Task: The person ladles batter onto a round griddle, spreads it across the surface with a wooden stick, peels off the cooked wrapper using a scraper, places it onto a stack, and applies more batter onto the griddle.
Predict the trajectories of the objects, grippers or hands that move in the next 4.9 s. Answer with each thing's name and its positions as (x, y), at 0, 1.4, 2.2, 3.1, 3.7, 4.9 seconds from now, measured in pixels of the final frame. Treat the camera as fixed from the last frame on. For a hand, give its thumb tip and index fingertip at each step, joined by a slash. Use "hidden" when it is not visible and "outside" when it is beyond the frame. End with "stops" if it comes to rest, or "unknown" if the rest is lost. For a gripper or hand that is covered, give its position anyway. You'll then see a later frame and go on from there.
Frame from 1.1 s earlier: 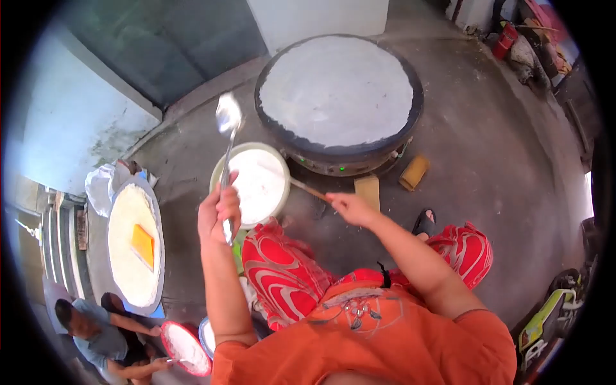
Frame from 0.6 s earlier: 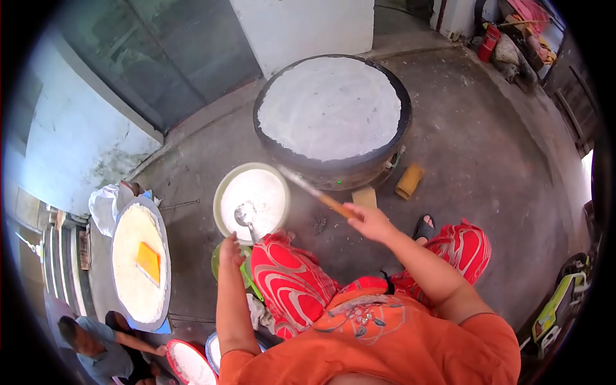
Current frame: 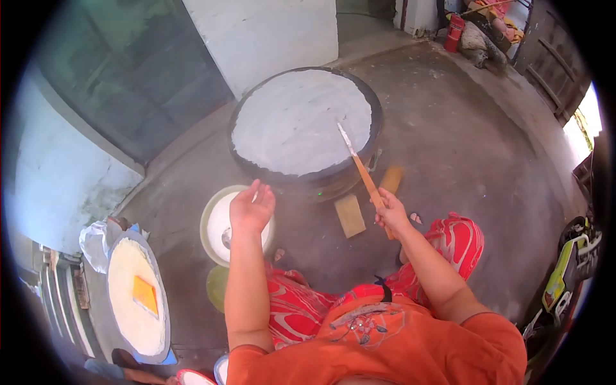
long wooden spreading stick: (364, 174) (362, 162) (329, 143) (306, 116) (287, 120) (300, 135)
left hand: (251, 187)/(257, 181) (273, 183)/(279, 179) (281, 184)/(287, 180) (286, 179)/(291, 174) stops
right hand: (378, 210)/(381, 189) (380, 184)/(377, 175) (357, 166)/(350, 161) (322, 125)/(317, 125) (307, 134)/(303, 128) (329, 155)/(324, 146)

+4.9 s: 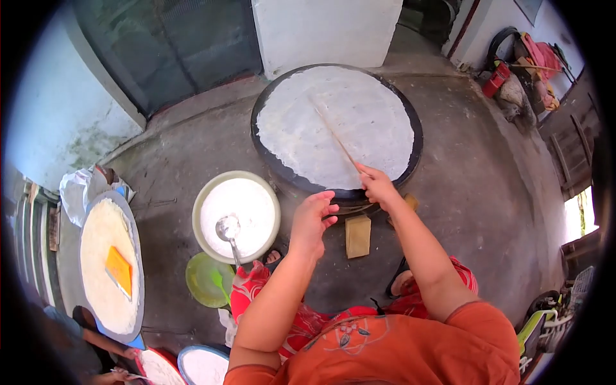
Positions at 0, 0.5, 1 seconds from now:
long wooden spreading stick: (341, 144) (377, 146) (365, 148)
right hand: (366, 177)/(362, 164) (396, 177)/(392, 168) (390, 180)/(385, 170)

